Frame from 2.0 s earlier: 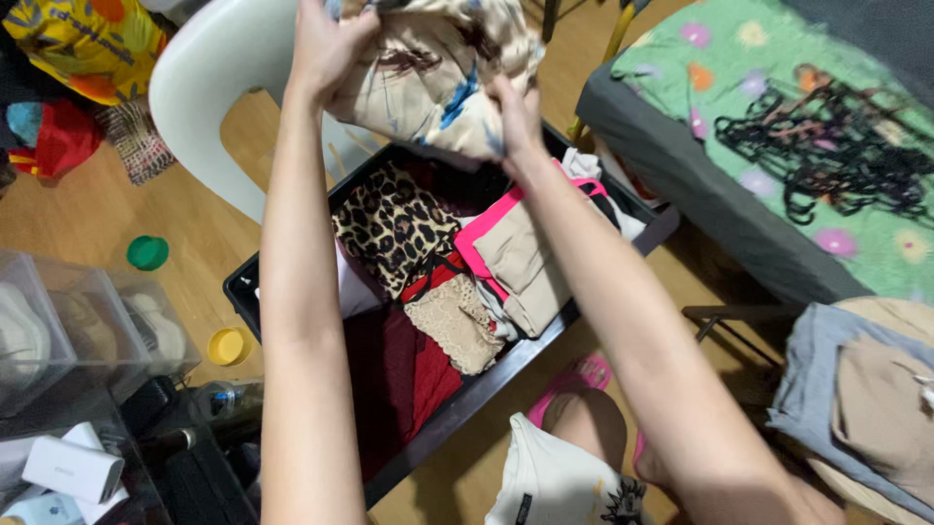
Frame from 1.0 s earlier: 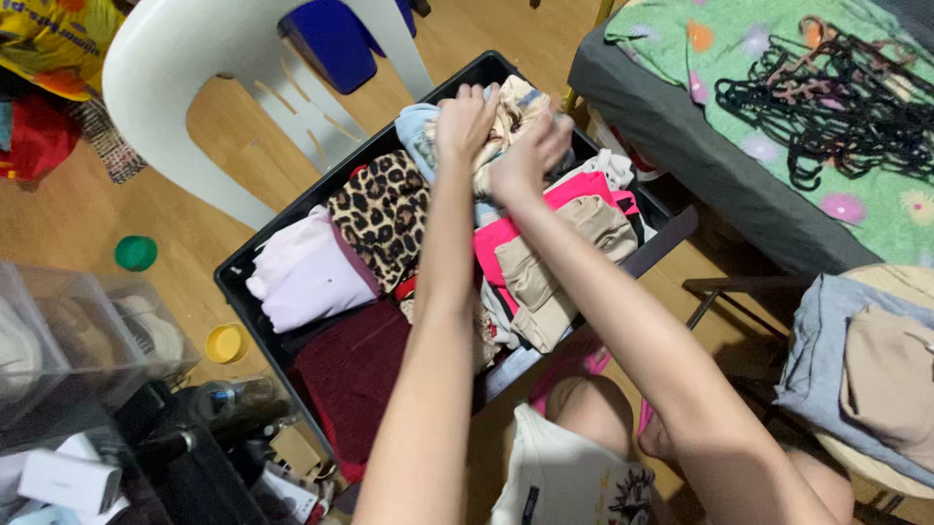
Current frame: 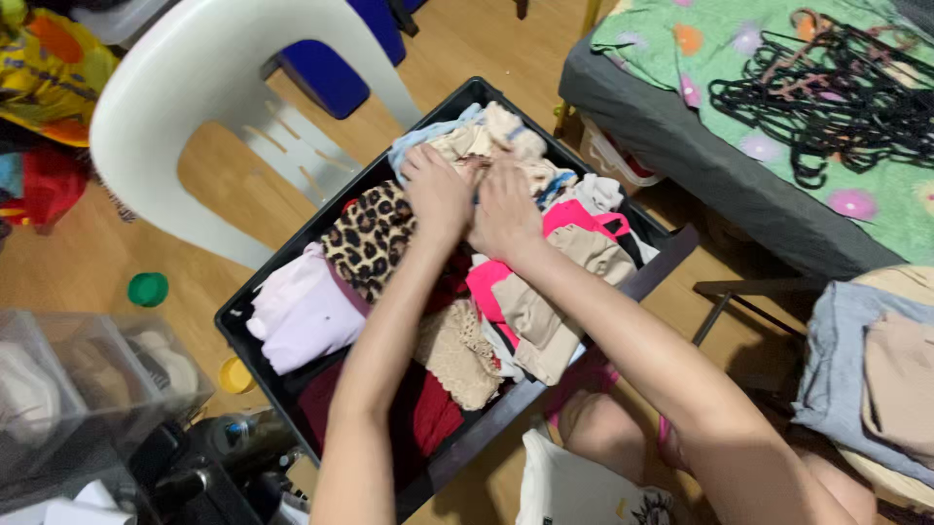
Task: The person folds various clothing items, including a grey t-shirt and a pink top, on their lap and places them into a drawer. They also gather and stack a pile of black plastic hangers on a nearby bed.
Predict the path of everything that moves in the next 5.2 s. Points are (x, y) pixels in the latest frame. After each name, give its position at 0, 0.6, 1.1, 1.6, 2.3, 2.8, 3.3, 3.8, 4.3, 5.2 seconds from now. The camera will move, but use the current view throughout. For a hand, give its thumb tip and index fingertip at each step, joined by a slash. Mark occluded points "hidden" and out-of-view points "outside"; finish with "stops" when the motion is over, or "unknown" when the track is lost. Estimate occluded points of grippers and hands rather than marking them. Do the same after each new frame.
cream patterned garment with blue and brown print: (489, 146) (492, 150) (483, 148) (503, 218) stops
folded grey t-shirt: (841, 365) (841, 365) (841, 365) (841, 365) (799, 436) (654, 432) (624, 433) (308, 361) (403, 450) (411, 429)
folded beige top with white tag: (900, 382) (900, 382) (900, 382) (889, 386) (818, 370) (681, 385) (714, 381) (676, 377) (657, 385) (639, 406)
left hand: (471, 153)/(426, 144) (487, 152)/(457, 133) (470, 168)/(456, 147) (680, 256)/(710, 213) (796, 404)/(777, 376) (674, 423)/(635, 361) (616, 440)/(591, 328) (295, 341)/(321, 290) (424, 474)/(432, 435) (360, 431)/(383, 413)
right hand: (471, 220)/(492, 164) (481, 248)/(497, 183) (460, 204)/(459, 163) (920, 484)/outside (808, 474)/(844, 433) outside/(736, 447) (788, 447)/(735, 395) (760, 439)/(696, 385) (720, 429)/(666, 384) (695, 430)/(645, 392)

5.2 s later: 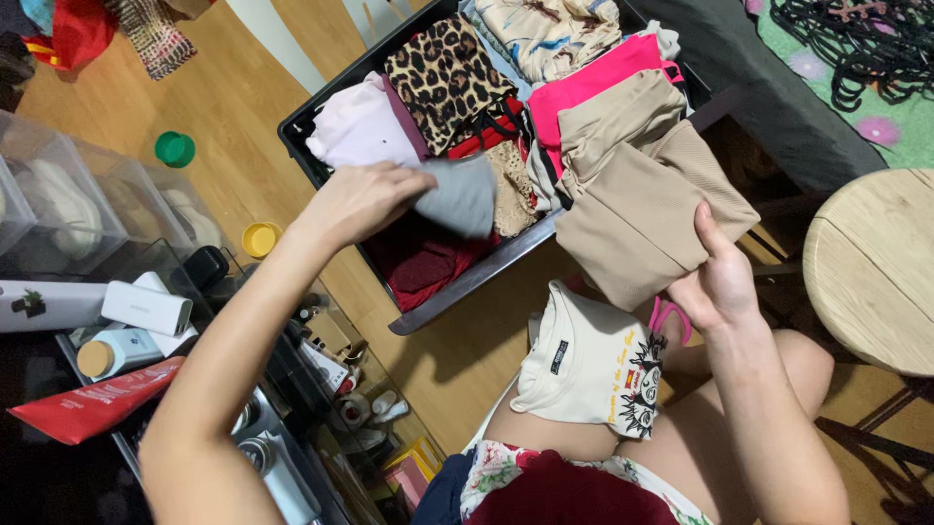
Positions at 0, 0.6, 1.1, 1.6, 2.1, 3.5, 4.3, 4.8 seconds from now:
folded grey t-shirt: (452, 197) (436, 207) (421, 229) (432, 217) stops
folded beige top with white tag: (654, 214) (647, 219) (649, 224) (863, 231) (924, 274) (914, 280) stops
stack of folded beige and hot pink tops: (606, 111) (606, 111) (606, 111) (606, 111) (606, 111) (602, 97) outside outside
black shorts with pink trim: (674, 73) (674, 73) (674, 73) (674, 73) (674, 73) hidden (644, 35) (615, 21)
left hand: (406, 199)/(427, 187) (393, 194)/(417, 190) (468, 266)/(457, 206) (596, 224)/(591, 189) (629, 140)/(640, 94) (559, 128)/(525, 93) outside outside
right hand: (706, 207)/(663, 192) (698, 209)/(653, 195) (704, 216)/(659, 200) outside/(929, 206) (817, 265)/(887, 237) (620, 95)/(636, 64) outside (502, 35)/outside

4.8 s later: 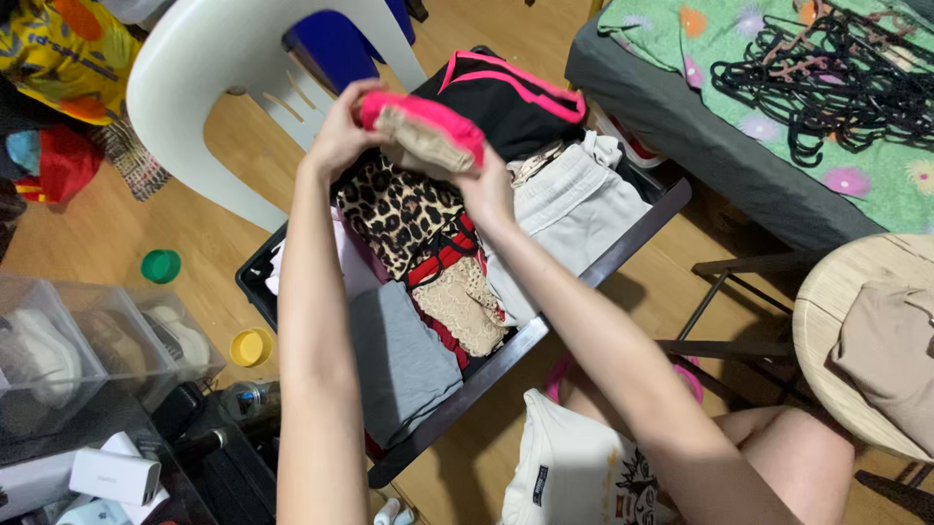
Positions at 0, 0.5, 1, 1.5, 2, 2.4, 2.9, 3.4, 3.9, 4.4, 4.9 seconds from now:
stack of folded beige and hot pink tops: (423, 134) (500, 115) (487, 109) (488, 135) (479, 146) stops
dark purple plastic drawer with leopard-print and other clothes: (452, 262) (452, 262) (452, 262) (452, 262) (452, 262) (452, 262) (450, 278) (460, 325) (700, 416) outside outside
left hand: (396, 133)/(385, 85) (471, 99)/(448, 53) (487, 116)/(484, 84) (470, 102)/(461, 77) (542, 260)/(519, 215) (536, 264)/(512, 223) (334, 368)/(318, 385) (300, 375)/(293, 386) (367, 326)/(369, 313) outside outside
right hand: (451, 174)/(465, 139) (517, 122)/(565, 122) (472, 149)/(506, 106) (478, 136)/(492, 104) (552, 216)/(569, 168) (544, 224)/(559, 175) (579, 164)/(595, 153) (631, 234)/(648, 241) outside outside outside

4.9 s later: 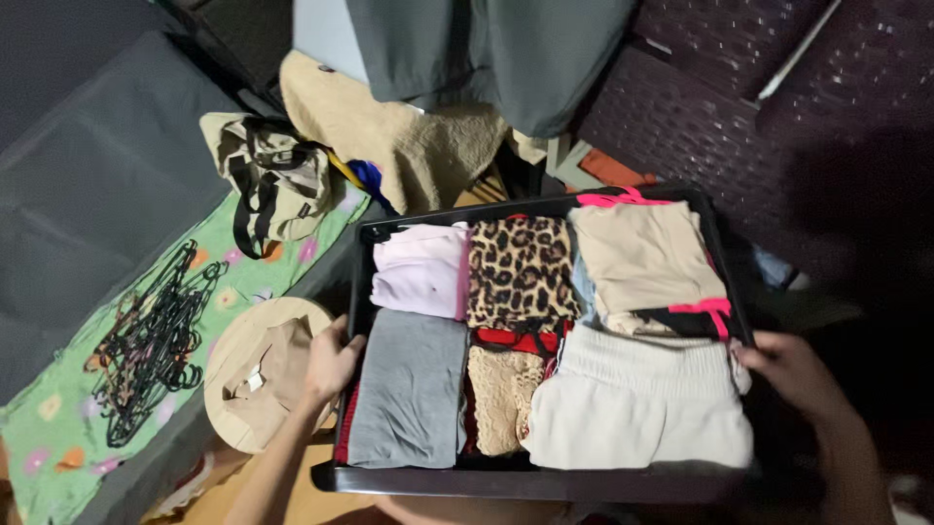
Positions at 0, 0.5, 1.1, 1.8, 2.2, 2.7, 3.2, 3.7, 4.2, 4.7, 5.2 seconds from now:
dark purple plastic drawer with leopard-print and other clothes: (540, 347) (611, 310) (654, 244) (646, 256) (632, 255) (640, 229) (663, 223) (676, 214) (674, 198) (629, 265) (629, 265)
dark purple plastic drawer with pink and teal clothes: hidden hidden (704, 139) (704, 139) (704, 139) (704, 139) (704, 139) (704, 139) (704, 139) (704, 139) (675, 187)
left hand: (358, 337)/(355, 332) (453, 264)/(446, 264) (555, 135)/(552, 129) (612, 296)/(568, 307) (654, 281)/(594, 289) (638, 248)/(605, 271) (622, 184)/(595, 163) (613, 159)/(592, 143) (636, 215)/(599, 177) (597, 246)/(600, 238) (585, 209)/(590, 203)
right hand: (739, 353)/(731, 353) (799, 360)/(801, 368) (821, 309)/(822, 325) (694, 299)/(725, 263) (687, 279)/(712, 246) (693, 296)/(716, 257) (706, 268)/(724, 244) (614, 190)/(626, 155) (716, 222)/(713, 220) (673, 194)/(679, 182) (668, 215)/(669, 221)

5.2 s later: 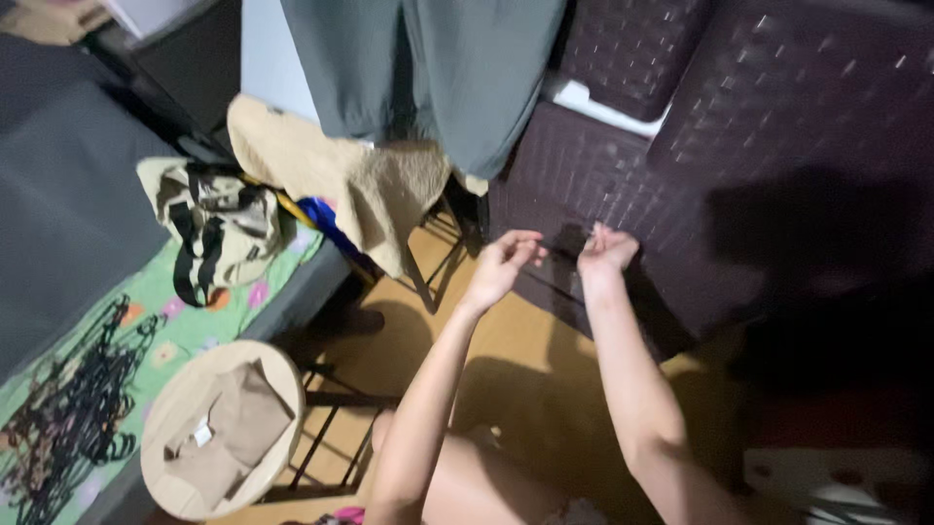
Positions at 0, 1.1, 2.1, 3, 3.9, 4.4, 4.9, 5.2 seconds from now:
dark purple plastic drawer with pink and teal clothes: (620, 204) (656, 247) (636, 242) stops
folded plain white shirt: hidden (563, 133) (563, 133) (510, 153) (548, 95) (508, 174) (527, 166) (496, 256)
left hand: (531, 239)/(536, 231) (804, 99)/(894, 40) (476, 146)/(467, 116) (466, 151)/(438, 157) outside (459, 108)/(434, 82) (515, 107)/(480, 66) (381, 280)/(388, 260)
right hand: (616, 232)/(616, 238) (554, 287)/(553, 283) (498, 312)/(500, 311) (505, 208)/(495, 202) (539, 174)/(610, 54) (535, 197)/(558, 114) (521, 222)/(531, 135) (452, 241)/(452, 215)

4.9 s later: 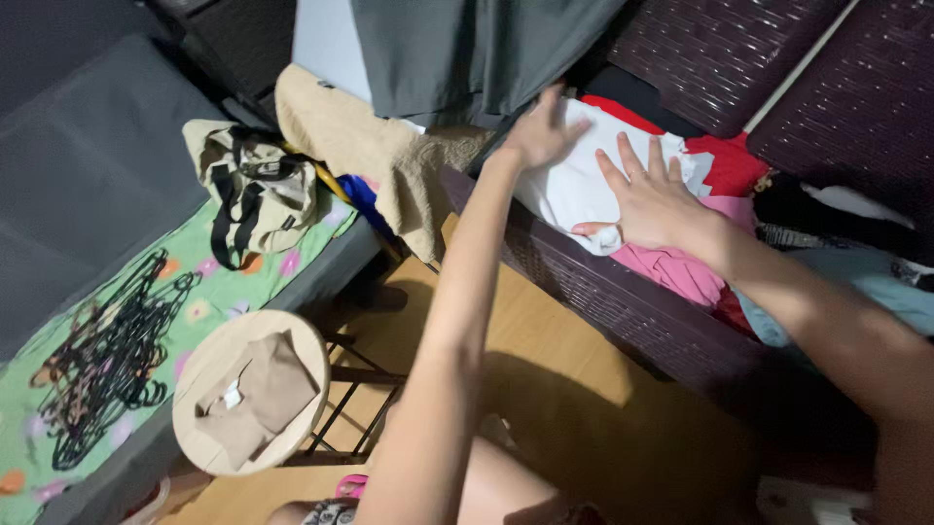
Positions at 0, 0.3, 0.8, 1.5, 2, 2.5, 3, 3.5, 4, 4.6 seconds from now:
folded beige top with white tag: (254, 397) (254, 397) (254, 397) (254, 397) (254, 397) (254, 397) (254, 397) (268, 377) (253, 401) (401, 333)
folded plain white shirt: (598, 175) (587, 256) stops
cream t-shirt with cartoon print: hidden outside outside (439, 332) (582, 195) (604, 180) (598, 182) (578, 188) stops
left hand: (587, 119)/(559, 75) (436, 262)/(444, 245) outside (453, 284)/(402, 205) (508, 184)/(492, 165) (523, 165)/(521, 136) (487, 199)/(486, 175) (296, 368)/(262, 358) (301, 402)/(282, 386) (403, 340)/(385, 336)
right hand: (576, 231)/(599, 149) (511, 236)/(515, 211) (361, 507)/(365, 483) (500, 235)/(462, 218) (561, 147)/(555, 104) (532, 211)/(553, 149) (536, 212)/(571, 145) (596, 230)/(577, 179) (429, 266)/(412, 241) (453, 280)/(418, 325)

